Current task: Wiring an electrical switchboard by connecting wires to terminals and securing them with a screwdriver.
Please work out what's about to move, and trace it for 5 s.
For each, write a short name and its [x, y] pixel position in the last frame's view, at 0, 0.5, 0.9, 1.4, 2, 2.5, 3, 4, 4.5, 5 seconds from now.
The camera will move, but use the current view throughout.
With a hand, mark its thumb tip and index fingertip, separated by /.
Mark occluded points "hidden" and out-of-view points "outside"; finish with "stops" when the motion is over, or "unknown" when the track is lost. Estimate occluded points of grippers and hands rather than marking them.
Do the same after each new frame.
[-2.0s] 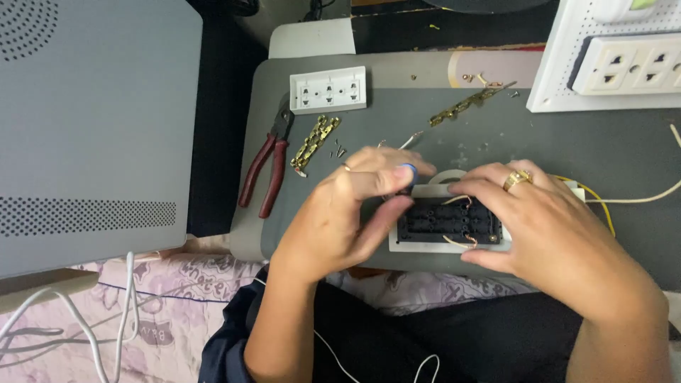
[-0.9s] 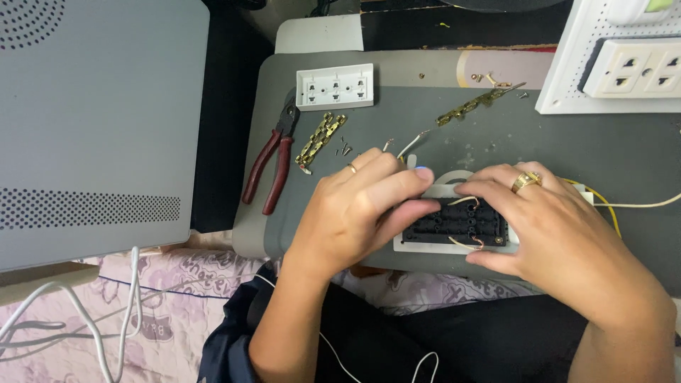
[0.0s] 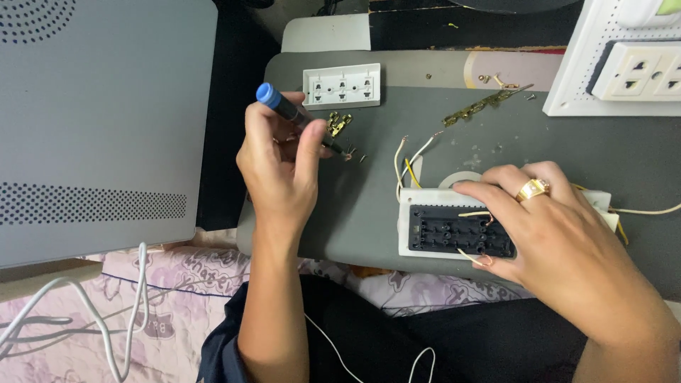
black screwdriver with blue cap: [298, 118] [288, 118] [284, 117] [290, 130] [452, 216] [513, 204] hidden hidden hidden hidden
black socket base: [462, 231] [462, 228] [458, 226] [457, 226] [463, 221] [455, 216] [448, 214] [433, 211] [435, 211] [429, 205]
white perforated mounting board: [503, 226] [503, 224] [499, 222] [497, 221] [494, 219] [498, 218] [497, 214] [496, 215] stops
left hand: [319, 122]/[298, 106] [297, 114]/[287, 113] [291, 112]/[283, 114] [300, 130]/[289, 126] [484, 240]/[437, 187] [526, 242]/[528, 214] [522, 232]/[577, 229] [541, 234]/[577, 223] [528, 234]/[596, 251] [542, 242]/[588, 223]
right hand: [478, 268]/[461, 187] [478, 266]/[463, 190] [476, 264]/[457, 188] [475, 264]/[458, 190] [494, 268]/[484, 189] [491, 261]/[499, 192] [499, 241]/[500, 193] [517, 239]/[499, 213] [518, 221]/[499, 215] [505, 236]/[497, 212]

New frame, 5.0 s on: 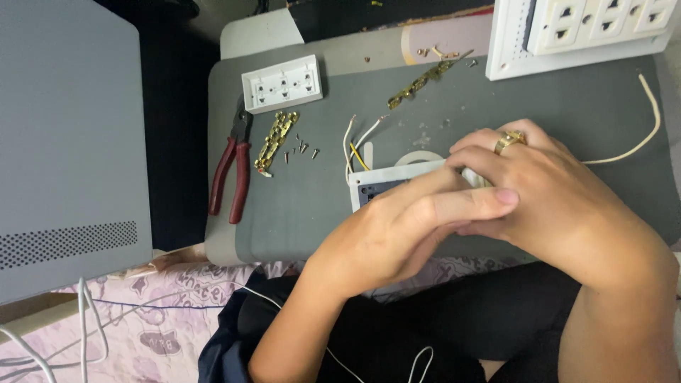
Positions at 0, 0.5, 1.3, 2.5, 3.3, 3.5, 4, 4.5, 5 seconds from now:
black socket base: [385, 193] [387, 198] [376, 195] [387, 193] [419, 196] [427, 196] [444, 195] [463, 193] [463, 193]
white perforated mounting board: [447, 189] [446, 192] [448, 191] [465, 190] [467, 190] [467, 189] [470, 187] [476, 192] [476, 192]
left hand: [477, 217]/[499, 195] [482, 217]/[534, 226] [483, 215]/[507, 197] [490, 212]/[525, 216] [472, 205]/[513, 216] [494, 217]/[511, 222] [470, 207]/[488, 201] [481, 225]/[481, 196] [477, 219]/[489, 196]
right hand: [462, 213]/[452, 190] [466, 191]/[449, 188] [470, 227]/[456, 179] [462, 205]/[509, 207] [480, 201]/[517, 212] [480, 205]/[517, 219] [457, 215]/[471, 200] [517, 160]/[483, 139] [506, 166]/[480, 155]

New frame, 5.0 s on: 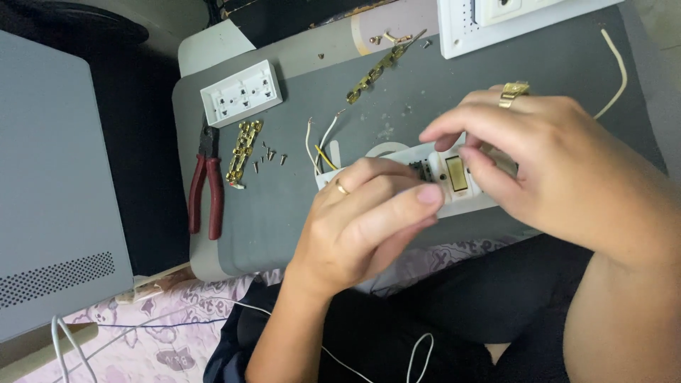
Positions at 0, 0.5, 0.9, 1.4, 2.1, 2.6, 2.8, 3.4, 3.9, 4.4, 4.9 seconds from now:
black screwdriver with blue cap: hidden [273, 192] [181, 146] [163, 150] [248, 168] [307, 180] [281, 196] [84, 318] [61, 233] [79, 219] [204, 173]
black socket base: [415, 173] [381, 198] [381, 199] [380, 195] [388, 153] [540, 19] [397, 106] [360, 142] [303, 204] [262, 222] [257, 217]
pair of white wires with stripped ends: [316, 160] [316, 160] [316, 160] [316, 160] [326, 152] [349, 148] [330, 161] [204, 277] [137, 212] [151, 211] [258, 177]
left hand: [432, 209]/[429, 187] [319, 208]/[194, 149] [194, 142]/[177, 136] [163, 146]/[167, 143] [385, 199]/[367, 178] [320, 178]/[329, 186] [308, 180]/[321, 201] [114, 277]/[193, 274] [63, 205]/[105, 201] [95, 189]/[130, 189] [212, 153]/[242, 158]
right hand: [460, 149]/[432, 140] [430, 231]/[403, 160] [415, 223]/[395, 171] [422, 218]/[395, 159] [417, 194]/[421, 114] [555, 73]/[517, 72] [418, 145]/[432, 86] [378, 168]/[394, 117] [320, 226]/[317, 169] [288, 240]/[269, 181] [283, 183]/[286, 203]

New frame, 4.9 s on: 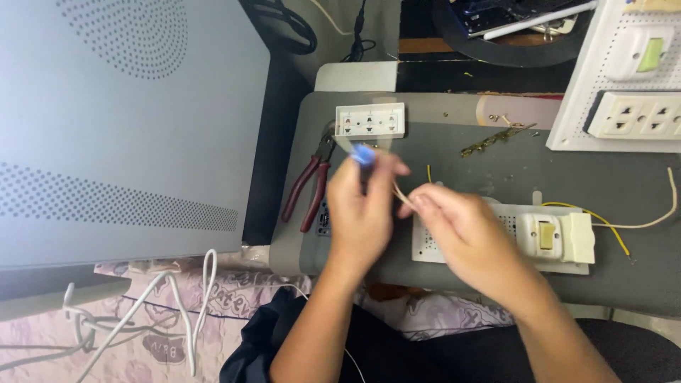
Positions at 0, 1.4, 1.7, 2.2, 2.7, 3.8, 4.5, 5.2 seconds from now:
black screwdriver with blue cap: [364, 172] [357, 165] [357, 166] [341, 164] [326, 156] [481, 202] hidden hidden
white perforated mounting board: [500, 234] [500, 234] [500, 234] [500, 234] [500, 234] [485, 243] [475, 249] [475, 253]
pair of white wires with stripped ends: [396, 189] [467, 106] [465, 112] [462, 109] [392, 105] [421, 106] stops
left hand: [384, 159]/[399, 170] [386, 156]/[391, 151] [386, 158]/[392, 149] [368, 151]/[374, 143] [352, 149]/[358, 142] [497, 214]/[491, 170] [546, 245]/[552, 211] [558, 230]/[598, 211]
right hand: [418, 201]/[403, 219] [519, 117]/[499, 117] [486, 120]/[492, 123] [474, 119]/[492, 121] [410, 118]/[418, 117] [517, 280]/[509, 224] [509, 276]/[512, 247] [512, 285]/[507, 228]

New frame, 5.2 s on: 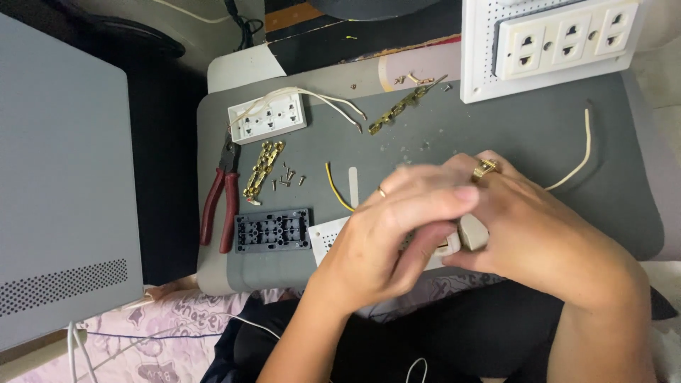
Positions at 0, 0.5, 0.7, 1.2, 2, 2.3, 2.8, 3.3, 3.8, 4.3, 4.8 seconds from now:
black screwdriver with blue cap: hidden hidden [453, 215] [460, 219] [472, 225] [464, 229] [459, 226] [451, 238] [457, 242] [454, 240] [463, 242]
left hand: [447, 216]/[466, 197] [469, 228]/[474, 213] [471, 232]/[475, 220] [452, 227]/[478, 219] [454, 232]/[492, 233] [462, 239]/[485, 233] [442, 233]/[476, 235] [463, 241]/[472, 245] [474, 243]/[478, 244] [472, 248]/[475, 245] [473, 253]/[491, 248]
right hand: [444, 267]/[427, 208] [439, 251]/[453, 241] [431, 249]/[448, 241] [425, 249]/[428, 245] [443, 238]/[416, 221] [440, 248]/[419, 220] [451, 254]/[428, 224] [434, 249]/[436, 237] [439, 239]/[438, 242] [441, 241]/[428, 219] [441, 244]/[411, 221]

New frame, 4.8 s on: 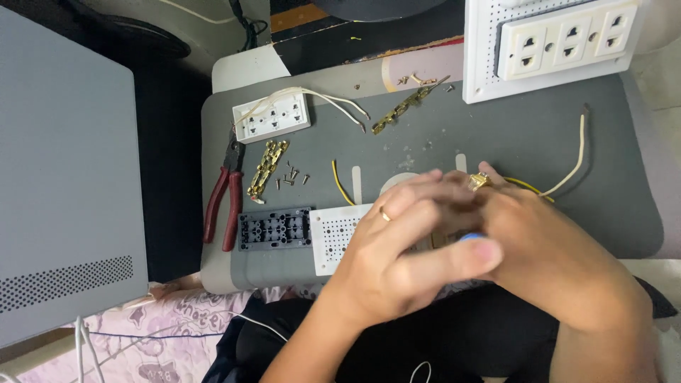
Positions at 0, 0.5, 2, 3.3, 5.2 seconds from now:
black screwdriver with blue cap: [466, 236] [463, 236] [385, 229] [206, 146] [400, 205]
white perforated mounting board: [401, 233] [401, 231] [399, 227] [401, 225] [432, 209]
white switch with yellowish rocker and yellow wire: [438, 234] [438, 234] [438, 234] [429, 220] [625, 233]
left hand: [476, 248]/[494, 242] [480, 252]/[487, 241] [401, 232]/[327, 230] [235, 140]/[203, 136] [422, 241]/[392, 196]
right hand: [443, 241]/[414, 219] [443, 244]/[413, 226] [444, 267]/[422, 202] [443, 246]/[417, 206] [618, 224]/[602, 242]

